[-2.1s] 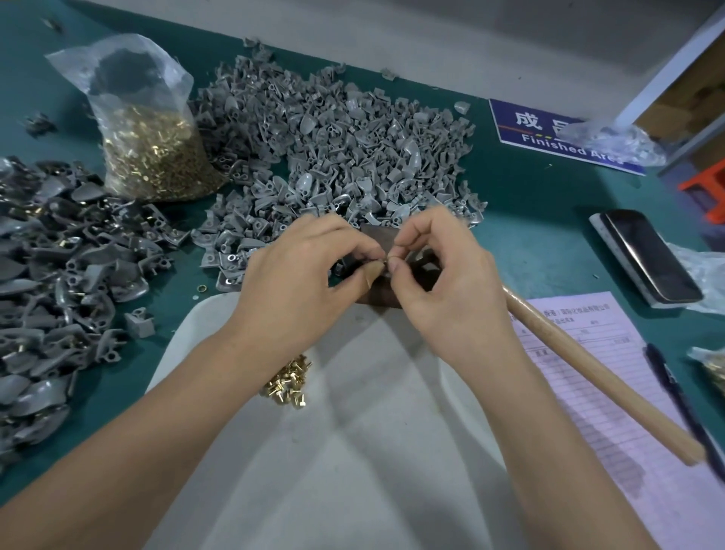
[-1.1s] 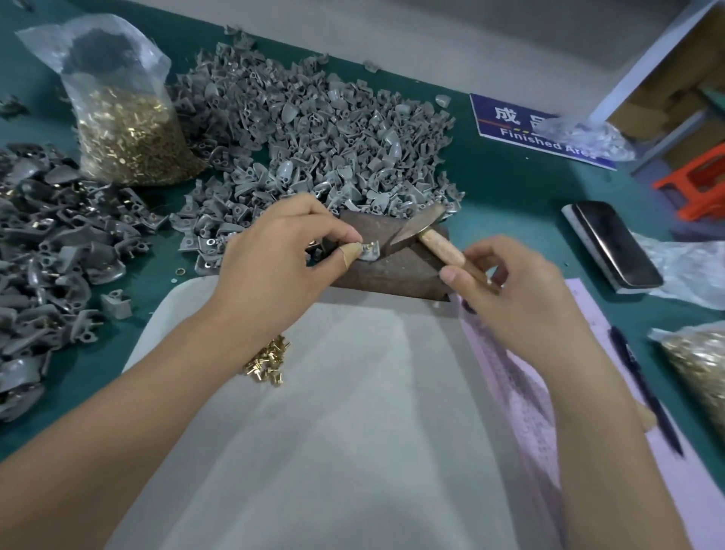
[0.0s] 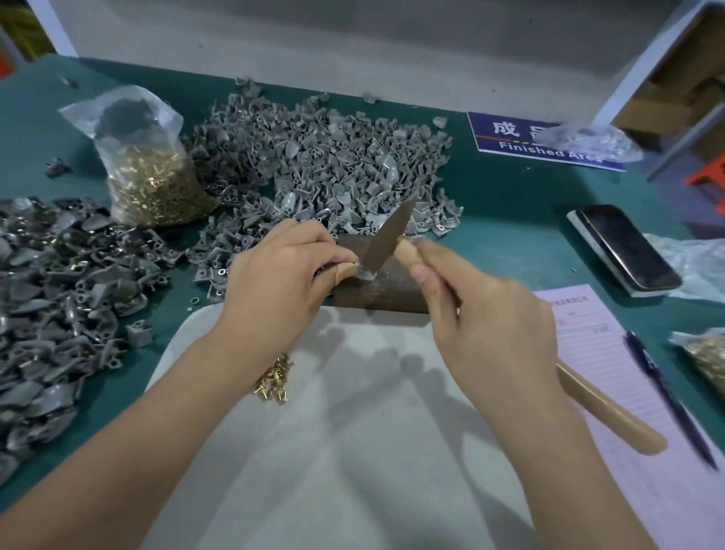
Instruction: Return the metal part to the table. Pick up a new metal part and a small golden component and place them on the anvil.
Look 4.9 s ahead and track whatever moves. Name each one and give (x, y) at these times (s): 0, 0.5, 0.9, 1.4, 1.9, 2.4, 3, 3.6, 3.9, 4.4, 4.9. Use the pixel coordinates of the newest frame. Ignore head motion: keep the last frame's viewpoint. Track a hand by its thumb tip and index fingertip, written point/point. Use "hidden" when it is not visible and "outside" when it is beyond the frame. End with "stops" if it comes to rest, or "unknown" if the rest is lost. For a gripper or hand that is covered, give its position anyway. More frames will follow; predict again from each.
hammer with wooden handle: (506, 327) (508, 321) (505, 336) (525, 323) (524, 333) stops
small gray metal part: (364, 273) (365, 271) (362, 273) (364, 271) (358, 271) (161, 311) outside hidden hidden hidden hidden
left hand: (353, 263)/(353, 261) (354, 263)/(354, 261) (354, 261)/(352, 259) (352, 261)/(352, 258) (345, 262)/(345, 263) (148, 331)/(148, 322) outside (93, 374)/(108, 360) (230, 414)/(241, 392) (232, 409)/(234, 364) (221, 376)/(232, 335)
right hand: (425, 262)/(416, 241) (441, 248)/(433, 229) (424, 261)/(415, 242) (456, 263)/(447, 223) (434, 258)/(433, 243) (176, 316)/(164, 302) outside (281, 341)/(272, 343) (308, 382)/(303, 356) (295, 385)/(288, 368) (331, 361)/(328, 369)

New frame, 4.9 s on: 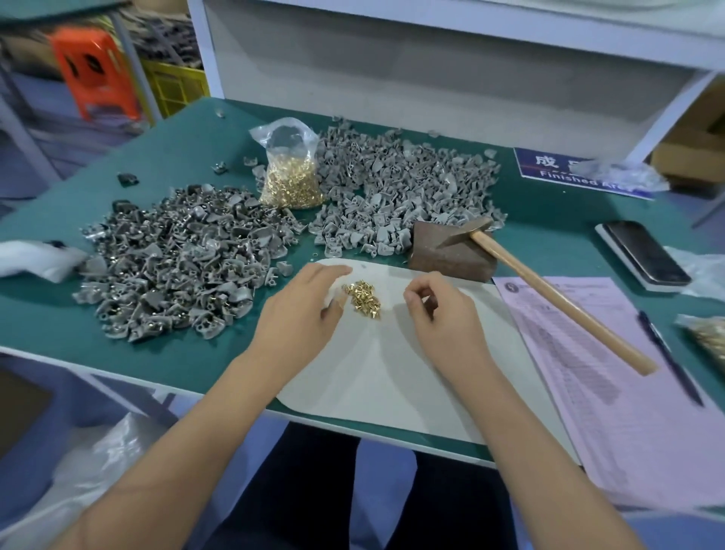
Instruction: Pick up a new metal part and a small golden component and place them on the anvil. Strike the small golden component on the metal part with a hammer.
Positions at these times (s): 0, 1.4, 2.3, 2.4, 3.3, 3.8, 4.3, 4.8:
small gray metal part: hidden (372, 250) (430, 239) (427, 237) (426, 234) (426, 235) stops
small golden rivet: (421, 297) (418, 292) (439, 224) (428, 231) (427, 228) (427, 231) (427, 232) (432, 235)
left hand: (341, 293)/(349, 268) (372, 249)/(373, 247) (423, 234)/(427, 231) (419, 237)/(425, 234) (422, 235)/(426, 231) stops
right hand: (410, 295)/(409, 297) (418, 293)/(414, 294) (442, 227)/(447, 203) (435, 232)/(438, 208) (433, 234)/(442, 211) (432, 234)/(442, 213) (435, 236)/(436, 217) (488, 222)/(485, 222)

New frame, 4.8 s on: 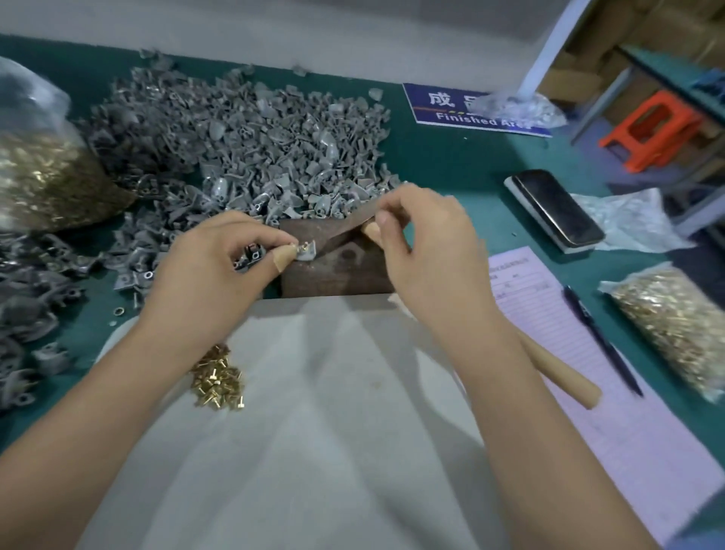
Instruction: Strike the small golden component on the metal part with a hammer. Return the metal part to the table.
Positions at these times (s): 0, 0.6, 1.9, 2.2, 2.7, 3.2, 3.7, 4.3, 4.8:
hammer with wooden handle: (467, 297) (455, 282) (445, 299) (436, 293) (452, 280) (457, 302) stops
small gray metal part: (304, 252) (305, 252) (301, 254) (303, 252) (304, 250) (218, 271) outside hidden hidden
left hand: (291, 246)/(296, 245) (292, 244)/(297, 240) (291, 243)/(292, 241) (290, 245)/(291, 240) (288, 243)/(293, 240) (216, 260)/(215, 269) outside outside (151, 391)/(162, 350)
right hand: (382, 216)/(378, 215) (366, 220)/(360, 211) (349, 225)/(343, 223) (343, 230)/(335, 219) (385, 218)/(375, 184) (359, 250)/(347, 232) outside outside (252, 341)/(238, 338)

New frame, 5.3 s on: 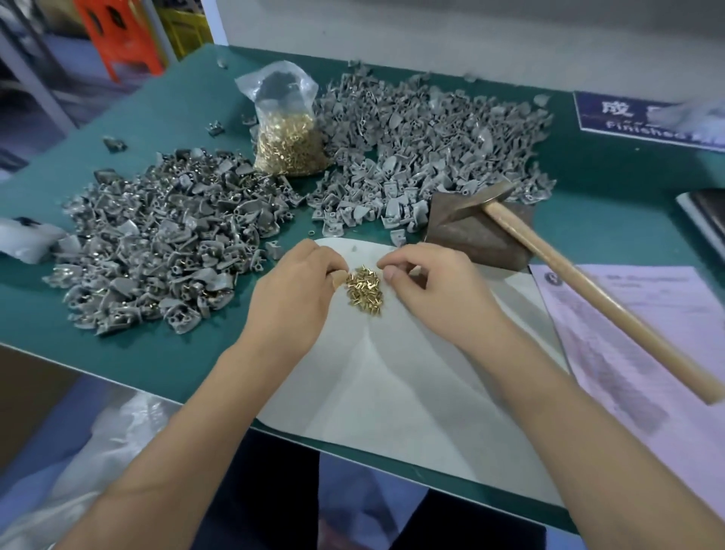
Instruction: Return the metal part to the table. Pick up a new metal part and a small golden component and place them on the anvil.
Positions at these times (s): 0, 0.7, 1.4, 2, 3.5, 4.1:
hammer with wooden handle: (585, 287) (585, 287) (585, 287) (590, 282) (563, 280) (563, 280)
small gray metal part: hidden hidden hidden (407, 209) (453, 220) (450, 221)
small golden rivet: hidden (405, 228) (455, 224) (510, 183) (455, 212) (451, 214)
left hand: (340, 269)/(344, 271) (396, 229)/(409, 225) (397, 232)/(389, 231) (403, 204)/(397, 210) (448, 220)/(453, 214) (444, 219)/(448, 216)
right hand: (390, 267)/(379, 266) (410, 230)/(408, 215) (459, 230)/(462, 226) (517, 188)/(511, 183) (462, 218)/(480, 192) (459, 218)/(473, 196)

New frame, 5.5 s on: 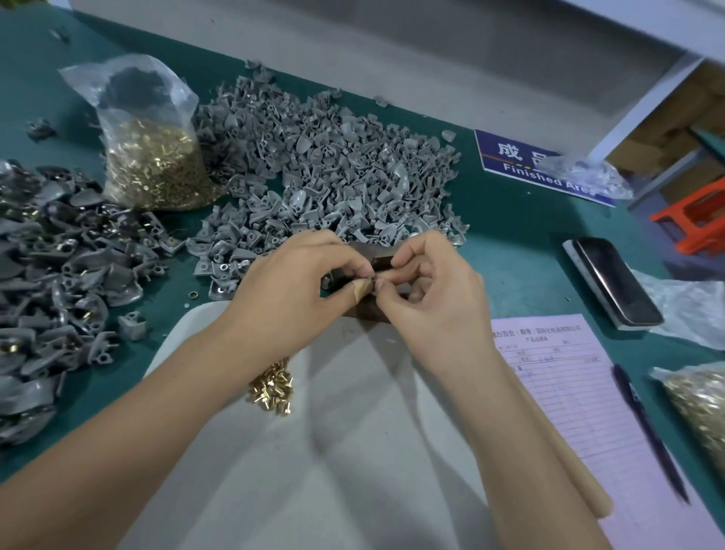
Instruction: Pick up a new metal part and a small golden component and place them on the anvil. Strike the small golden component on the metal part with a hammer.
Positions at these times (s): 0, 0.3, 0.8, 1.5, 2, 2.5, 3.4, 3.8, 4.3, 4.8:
hammer with wooden handle: (501, 370) (503, 367) (547, 367) (527, 353) (524, 350) (513, 355) (529, 356) (530, 355) (533, 355) (530, 362)
small gray metal part: (374, 285) (376, 283) (375, 279) (378, 282) (376, 282) (375, 285) (373, 285) (375, 284) (374, 284) (351, 267)
small golden rivet: (375, 278) (379, 279) (376, 275) (380, 279) (378, 279) hidden hidden (376, 280) (376, 280) (354, 264)
left hand: (368, 283)/(372, 278) (368, 277)/(367, 276) (369, 271)/(366, 270) (370, 276)/(370, 270) (364, 274)/(364, 273) (369, 276)/(364, 273) (367, 275)/(365, 269) (367, 274)/(366, 269) (364, 274)/(366, 269) (334, 260)/(337, 257)
right hand: (382, 283)/(394, 266) (424, 268)/(430, 263) (466, 284)/(465, 285) (469, 278)/(455, 277) (453, 275)/(444, 252) (441, 281)/(431, 256) (456, 276)/(441, 251) (451, 278)/(440, 251) (466, 280)/(454, 243) (443, 286)/(436, 260)

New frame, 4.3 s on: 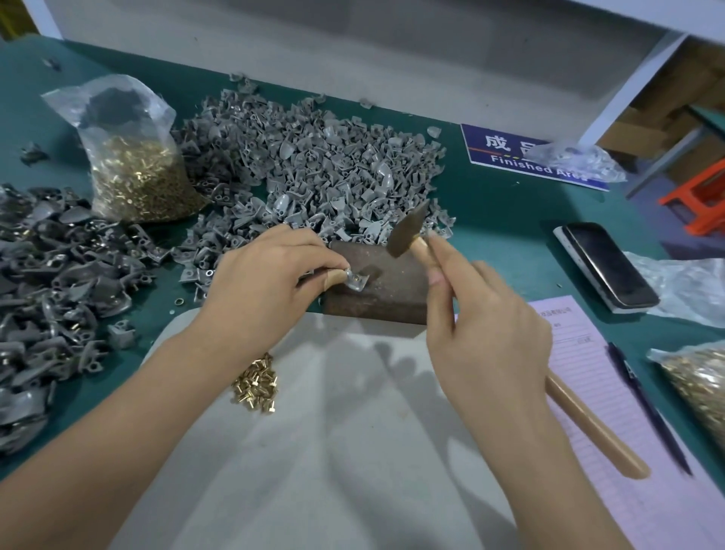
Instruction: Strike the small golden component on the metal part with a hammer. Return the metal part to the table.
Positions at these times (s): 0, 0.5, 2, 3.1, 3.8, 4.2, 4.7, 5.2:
small gray metal part: (355, 281) (329, 266) hidden hidden hidden hidden hidden hidden
small gray metal part: hidden hidden hidden hidden hidden hidden (309, 268) (340, 250)
small golden rivet: (357, 278) (331, 263) hidden hidden hidden hidden hidden hidden
small golden rivet: hidden hidden hidden hidden (265, 331) (357, 275) (394, 260) (386, 258)
left hand: (344, 272)/(346, 268) (310, 259)/(315, 256) (183, 360)/(196, 341) (206, 368)/(211, 352) (258, 324)/(263, 340) (298, 274)/(314, 259) (313, 272)/(321, 256) (329, 252)/(345, 228)
right hand: (441, 271)/(429, 236) (421, 279)/(414, 254) (283, 305)/(269, 306) (283, 344)/(271, 339) (272, 342)/(259, 322) (366, 273)/(362, 269) (404, 263)/(390, 240) (395, 261)/(391, 247)

